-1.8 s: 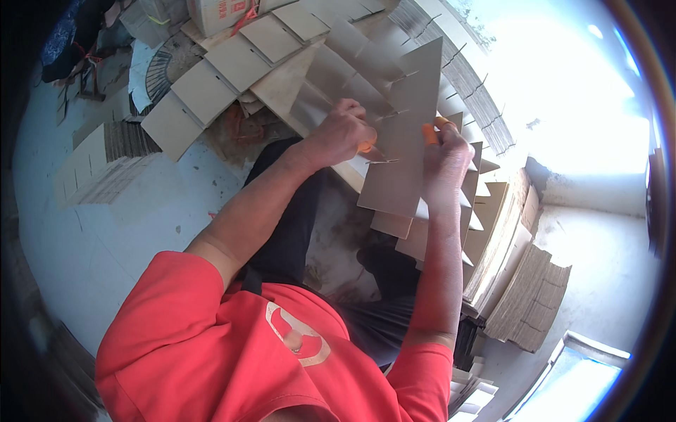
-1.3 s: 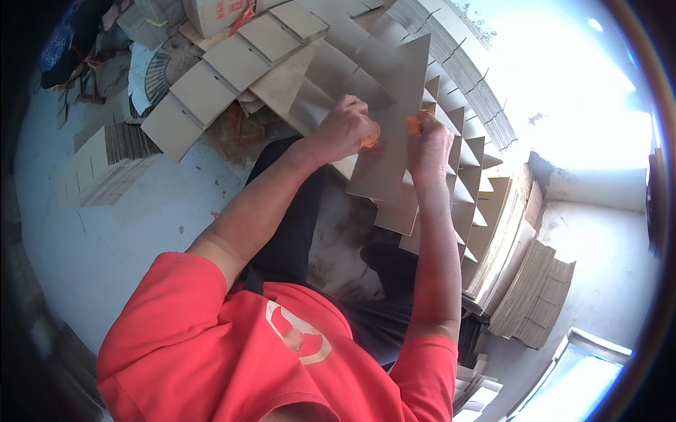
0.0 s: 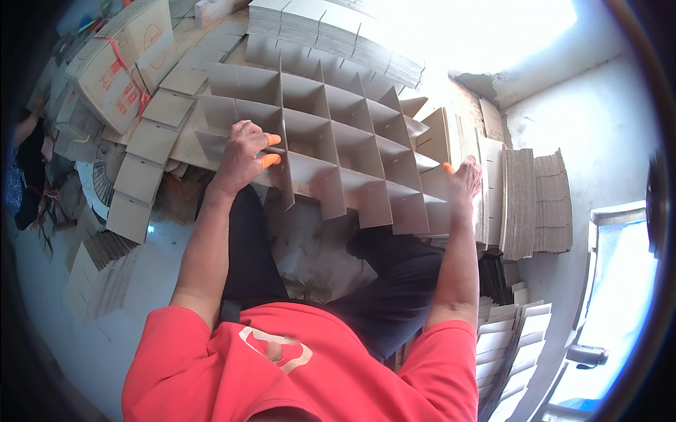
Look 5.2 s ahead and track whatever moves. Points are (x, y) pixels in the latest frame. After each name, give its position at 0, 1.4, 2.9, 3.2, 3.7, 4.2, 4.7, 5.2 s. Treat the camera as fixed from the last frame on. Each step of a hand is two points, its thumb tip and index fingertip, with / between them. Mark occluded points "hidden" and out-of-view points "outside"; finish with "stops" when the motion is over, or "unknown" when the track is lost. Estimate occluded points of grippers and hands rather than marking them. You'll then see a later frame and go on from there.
cardboard partition grid: (327, 142) (256, 118) (332, 123) (325, 121) (322, 118) (322, 126) (316, 118) (326, 122)
short slotted cardboard strip: hidden (287, 95) (243, 99) (244, 96) (250, 104) (244, 107) (241, 103) (247, 110)
left hand: (277, 159)/(277, 141) (233, 142)/(234, 130) (235, 136)/(237, 133) (236, 133)/(236, 132) (238, 133)/(236, 131) (235, 133)/(233, 129) (235, 130)/(233, 127) (230, 90)/(231, 83)
right hand: (450, 168)/(466, 163) (304, 82)/(319, 48) (251, 91)/(254, 74) (252, 94)/(257, 82) (249, 95)/(255, 81) (251, 103)/(256, 95) (247, 102)/(252, 89) (254, 113)/(262, 88)

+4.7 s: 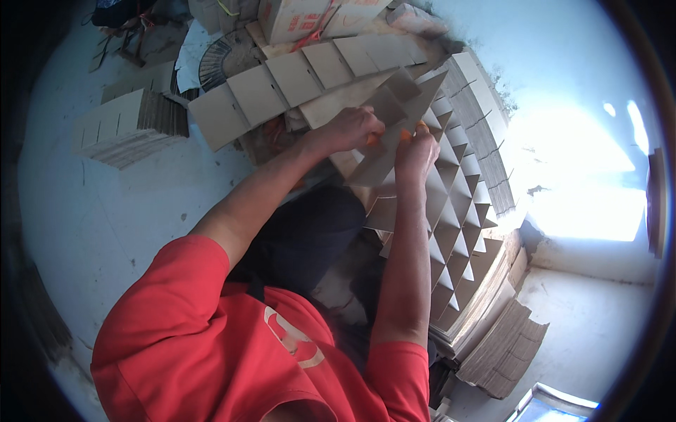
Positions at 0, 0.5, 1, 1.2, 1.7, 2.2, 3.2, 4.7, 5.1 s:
cardboard partition grid: (438, 190) (437, 195) (437, 196) (436, 193) (421, 182) (414, 191) (492, 117) (343, 67) (343, 67)
short slotted cardboard strip: (399, 129) (395, 135) (393, 139) (386, 157) (377, 154) hidden hidden hidden hidden
short slotted cardboard strip: hidden hidden hidden hidden hidden hidden hidden (425, 258) (443, 267)
left hand: (374, 141)/(375, 137) (393, 106)/(397, 101) (385, 107)/(384, 107) (392, 106)/(389, 107) (362, 150)/(390, 141) (407, 134)/(428, 137) (443, 115)/(461, 106) (343, 139)/(347, 129) (365, 171)/(372, 163)
right hand: (406, 134)/(415, 126) (399, 143)/(418, 130) (399, 140)/(415, 128) (389, 142)/(397, 132) (455, 197)/(473, 203) (409, 216)/(430, 202) (464, 267)/(477, 256) (442, 260)/(438, 268) (458, 272)/(451, 279)

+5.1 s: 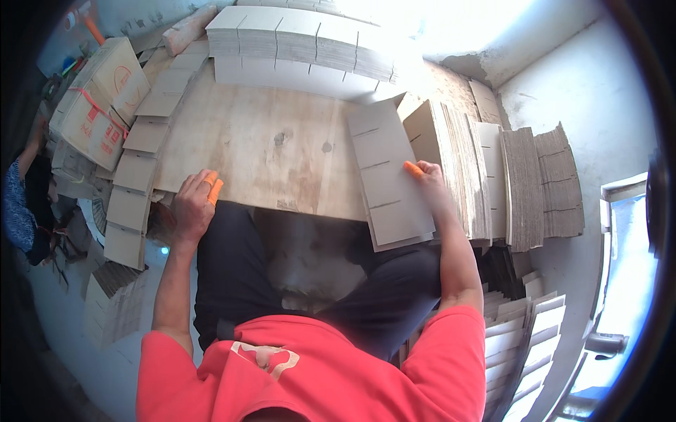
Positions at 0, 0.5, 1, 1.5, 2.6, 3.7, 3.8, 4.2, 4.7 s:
short slotted cardboard strip: (389, 174) (466, 176) (468, 116) (433, 127) (458, 102) (431, 97) stops
long slotted cardboard strip: hidden hidden hidden hidden (304, 83) (320, 143) (317, 143) (320, 143) (322, 146)
left hand: (218, 186)/(214, 176) (230, 188)/(228, 181) (292, 110)/(287, 93) (357, 55)/(355, 47) (362, 102)/(363, 97) (367, 59)/(363, 45) (361, 56)/(359, 46) (363, 52)/(364, 51) (363, 79)/(367, 72)
right hand: (407, 166)/(409, 176) (488, 174)/(487, 174) (485, 143)/(488, 144) (431, 147)/(430, 149) (442, 130)/(443, 134) (415, 126)/(412, 130) (414, 126)/(411, 130) (414, 124)/(412, 130) (416, 130)/(413, 131)

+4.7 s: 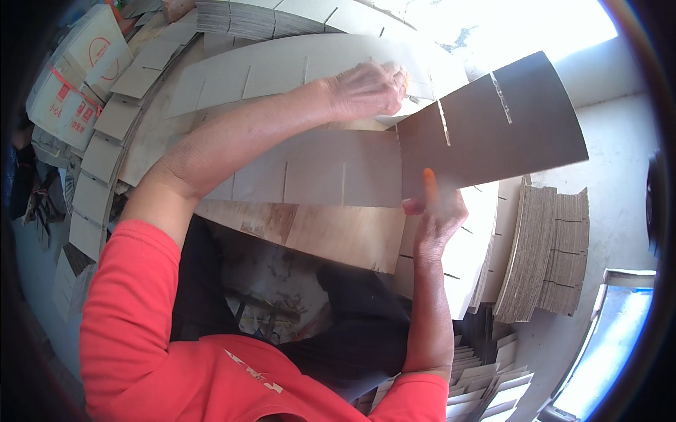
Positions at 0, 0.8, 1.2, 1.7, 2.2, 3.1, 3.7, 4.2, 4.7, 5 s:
short slotted cardboard strip: (467, 135) (467, 135) (461, 128) (463, 153) (463, 143) (448, 152) (452, 148) (453, 146) (455, 145) (452, 139)
long slotted cardboard strip: (306, 169) (300, 189) (307, 216) (400, 211) (404, 209) (354, 220) stops
long slotted cardboard strip: (301, 69) (294, 101) (291, 136) (306, 147) (304, 142) (296, 177) stops
left hand: (379, 89)/(386, 81) (364, 139)/(374, 133) (360, 184)/(362, 178) (362, 193)/(366, 191) (351, 183)/(357, 177) (391, 61)/(394, 43) (385, 53)/(380, 51) (385, 53)/(389, 50) (371, 82)/(379, 74) (383, 81)/(392, 71)
right hand: (431, 175)/(428, 175) (434, 170)/(436, 169) (488, 201)/(523, 181) outside/(282, 406) (327, 306)/(321, 296) (445, 183)/(442, 181) (448, 178)/(442, 180) (450, 173)/(446, 176) (447, 174)/(446, 172) (443, 173)/(441, 172)

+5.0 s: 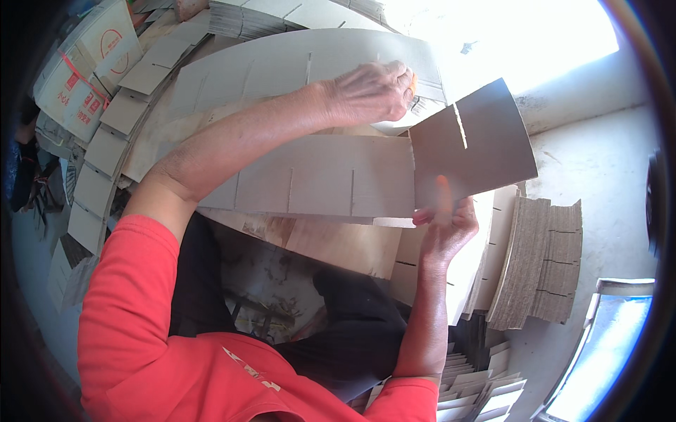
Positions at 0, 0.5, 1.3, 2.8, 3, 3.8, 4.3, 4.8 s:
short slotted cardboard strip: (452, 150) (462, 146) (374, 201) (363, 158) stops
long slotted cardboard strip: (359, 220) (349, 223) (265, 205) (265, 205) (265, 205) (239, 209) (231, 214) (220, 220)
long slotted cardboard strip: (304, 176) (296, 185) (272, 174) (222, 172) (226, 160) (198, 187) stops
long slotted cardboard strip: (306, 61) (298, 69) (253, 118) (217, 130) stops
short slotted cardboard strip: hidden hidden hidden (483, 181) (462, 185) (387, 175) (368, 179) (359, 173)
left hand: (389, 92)/(398, 83) (394, 109)/(406, 97) (319, 123)/(318, 106) (319, 177)/(299, 169) (317, 168)/(307, 160) (272, 206)/(261, 205) (272, 208)/(261, 204) (283, 210)/(268, 202)
right hand: (442, 182)/(441, 181) (438, 185)/(442, 178) (372, 156)/(379, 158) (482, 259)/(522, 233) (473, 257)/(512, 229) (417, 240)/(437, 201) (415, 248)/(425, 205) (399, 231)/(416, 191)

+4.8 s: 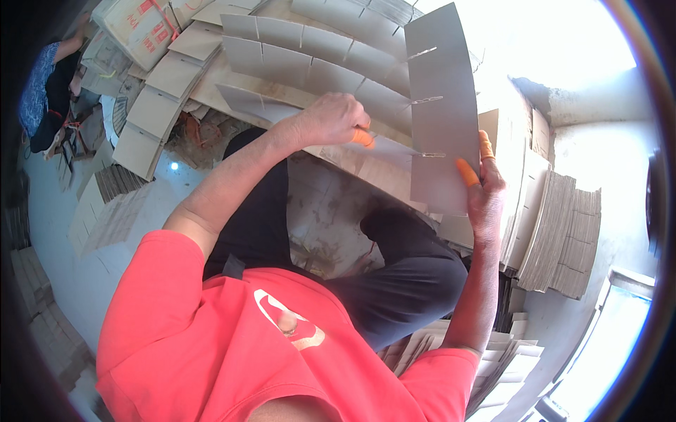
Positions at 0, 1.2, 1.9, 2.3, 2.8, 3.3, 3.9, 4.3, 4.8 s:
long slotted cardboard strip: (322, 129) (313, 111) (313, 111) (313, 111) (313, 124) (347, 138) (342, 139) (331, 136) (301, 131)
long slotted cardboard strip: (333, 46) (315, 38) (318, 37) (342, 53) stops
short slotted cardboard strip: (441, 109) (432, 106) (419, 108) (419, 111) (422, 118) (411, 136) stops
short slotted cardboard strip: hidden hidden hidden hidden hidden hidden hidden (492, 157) (470, 106)
left hand: (366, 136)/(352, 128) (359, 47)/(358, 49) (365, 47)/(362, 46) (381, 128)/(372, 120) (367, 134)/(364, 134) (363, 141)/(368, 119) (354, 137)/(355, 127) (352, 134)/(353, 122) (339, 131)/(338, 126)
right hand: (464, 164)/(480, 132) (455, 171)/(468, 138) (438, 154)/(440, 118) (439, 154)/(441, 120) (431, 165)/(438, 132) (491, 188)/(504, 195) (476, 210)/(494, 206) (494, 199)/(503, 205) (492, 157)/(517, 133)

